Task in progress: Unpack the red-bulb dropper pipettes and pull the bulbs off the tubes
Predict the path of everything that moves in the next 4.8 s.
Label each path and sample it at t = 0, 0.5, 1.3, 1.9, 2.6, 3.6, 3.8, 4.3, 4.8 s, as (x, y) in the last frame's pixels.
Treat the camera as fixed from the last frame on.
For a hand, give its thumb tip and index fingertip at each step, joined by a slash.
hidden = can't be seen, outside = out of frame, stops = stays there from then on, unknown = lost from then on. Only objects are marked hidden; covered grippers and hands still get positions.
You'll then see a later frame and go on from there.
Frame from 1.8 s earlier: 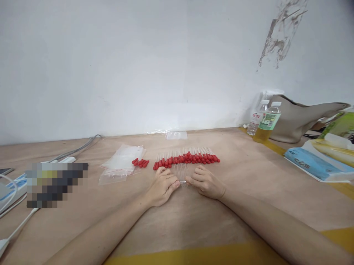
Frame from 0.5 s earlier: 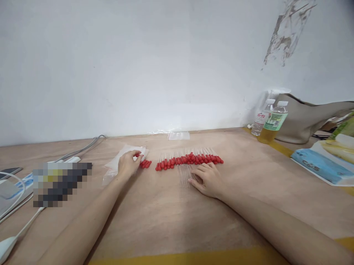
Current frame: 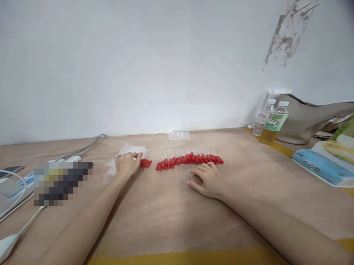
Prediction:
red rubber bulb: (158, 168) (157, 167) (175, 177) (176, 181) (178, 185) (156, 164) (138, 153) (137, 158) (137, 160)
clear glass pipette tube: (160, 158) (160, 158) (188, 175) (189, 181) (188, 186) (198, 167) (196, 175) hidden hidden
left hand: (142, 153)/(140, 157) (165, 166)/(159, 165) (169, 181)/(172, 181) (180, 187)/(183, 176) (179, 185)/(175, 190) (157, 165)/(160, 161) (140, 156)/(139, 153) (136, 158)/(136, 157) (135, 157)/(135, 156)
right hand: (189, 183)/(191, 175) (190, 180)/(191, 173) (192, 179)/(188, 168) (188, 182)/(185, 180) (188, 185)/(187, 183) (203, 169)/(201, 169) (201, 170)/(198, 171) (191, 180)/(193, 174) (191, 182)/(192, 172)

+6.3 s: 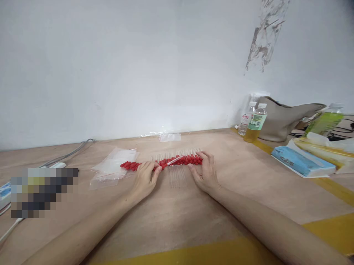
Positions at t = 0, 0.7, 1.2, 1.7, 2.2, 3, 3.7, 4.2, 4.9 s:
red rubber bulb: (163, 166) (167, 181) (172, 182) (171, 184) (153, 167) (127, 161) hidden hidden hidden
clear glass pipette tube: (175, 160) (180, 180) (182, 183) (180, 184) (188, 166) (184, 176) hidden hidden hidden
red rubber bulb: hidden hidden (147, 170) (147, 170) (147, 170) (147, 170) (149, 167) (151, 160) (169, 180)
clear glass pipette tube: hidden hidden hidden hidden hidden (151, 160) (154, 156) (156, 153) (183, 179)
left hand: (160, 167)/(159, 170) (168, 186)/(170, 177) (172, 183)/(172, 184) (171, 184)/(170, 190) (152, 169)/(155, 173) (127, 161)/(124, 161) (155, 165)/(152, 164) (150, 160)/(149, 162) (164, 183)/(168, 180)
right hand: (191, 165)/(197, 152) (178, 182)/(176, 179) (179, 182)/(181, 184) (184, 183)/(179, 183) (193, 169)/(189, 166) (185, 176)/(186, 175) (182, 178)/(184, 173) (185, 175)/(184, 169) (182, 181)/(178, 178)

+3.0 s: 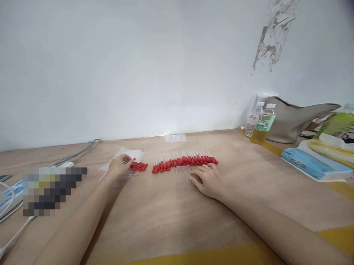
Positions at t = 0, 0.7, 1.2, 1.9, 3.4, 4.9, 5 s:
red rubber bulb: (154, 171) (156, 167) (158, 160) (177, 181) (162, 182) (134, 164) (134, 164)
clear glass pipette tube: (157, 160) (160, 156) (162, 153) (190, 180) (192, 170) hidden hidden
left hand: (134, 161)/(131, 161) (162, 165)/(159, 165) (156, 160)/(155, 163) (171, 184)/(175, 181) (162, 181)/(163, 187) (133, 162)/(133, 162) (133, 161)/(133, 161)
right hand: (192, 177)/(193, 176) (190, 179)/(191, 173) (192, 176)/(190, 170) (190, 182)/(185, 179) (200, 175)/(194, 171) (190, 187)/(190, 175) (190, 187)/(191, 175)

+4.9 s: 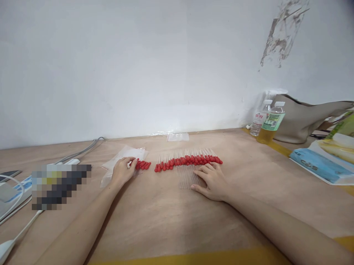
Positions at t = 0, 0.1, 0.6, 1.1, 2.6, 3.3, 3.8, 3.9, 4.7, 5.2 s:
red rubber bulb: (157, 169) (157, 169) (159, 168) (160, 169) (179, 189) (165, 186) (140, 164) (136, 163) stops
clear glass pipette tube: (159, 159) (159, 159) (165, 161) (171, 162) (188, 189) (194, 178) (201, 174) (200, 176) hidden hidden
left hand: (136, 160)/(136, 160) (136, 159)/(136, 159) (166, 167)/(164, 165) (162, 172)/(163, 169) (179, 189)/(177, 193) (167, 187)/(168, 194) (142, 166)/(144, 159) (138, 165)/(140, 157) (137, 160)/(136, 160) (137, 160)/(138, 159)
right hand: (193, 186)/(193, 175) (193, 187)/(194, 175) (194, 185)/(195, 172) (199, 173)/(199, 160) (187, 190)/(188, 189) (201, 181)/(195, 178) (206, 171)/(204, 172) (204, 171)/(202, 172) (193, 182)/(197, 175) (193, 183)/(197, 176)

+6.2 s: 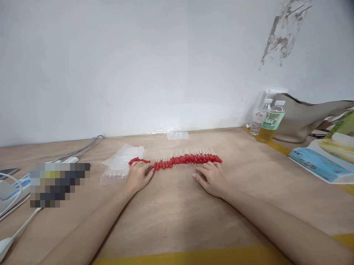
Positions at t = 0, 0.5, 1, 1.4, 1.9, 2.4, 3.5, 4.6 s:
red rubber bulb: (154, 167) (161, 170) (180, 187) (179, 184) (181, 187) (166, 181) (130, 159) hidden
clear glass pipette tube: (158, 158) (169, 161) (191, 182) (191, 184) (189, 187) (196, 176) (199, 176) hidden
left hand: (153, 169)/(154, 167) (157, 176)/(160, 172) (171, 190)/(177, 188) (180, 188)/(181, 182) (181, 187)/(177, 191) (168, 181)/(166, 189) (128, 161)/(128, 158) (152, 168)/(149, 169)
right hand: (195, 175)/(196, 172) (196, 172)/(197, 157) (192, 182)/(191, 182) (189, 182)/(190, 184) (187, 187)/(187, 187) (199, 178)/(194, 177) (194, 180)/(196, 173) (203, 166)/(200, 166)

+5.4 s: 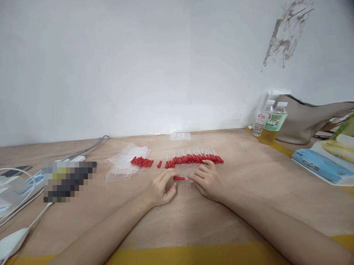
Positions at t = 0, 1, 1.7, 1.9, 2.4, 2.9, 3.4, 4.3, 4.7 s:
red rubber bulb: (179, 178) (178, 187) (127, 152) (132, 153) (133, 157) hidden hidden hidden hidden
clear glass pipette tube: (191, 179) (188, 188) (187, 168) (179, 171) hidden hidden hidden hidden hidden
red-bulb dropper pipette: (160, 162) (160, 162) (160, 162) (160, 162) (160, 162) (160, 161) (171, 165) (185, 182) (185, 185)
left hand: (175, 184)/(179, 176) (178, 188)/(178, 190) (128, 153)/(127, 148) (134, 153)/(136, 151) (134, 150)/(137, 150) (163, 165)/(159, 163) (164, 172)/(163, 171) (183, 182)/(182, 181) (182, 184)/(180, 187)
right hand: (192, 180)/(189, 179) (193, 188)/(188, 187) (189, 168)/(185, 168) (179, 168)/(176, 168) (172, 181)/(176, 172) (179, 171)/(185, 169) (194, 176)/(192, 160) (189, 182)/(190, 185) (190, 184)/(190, 186)

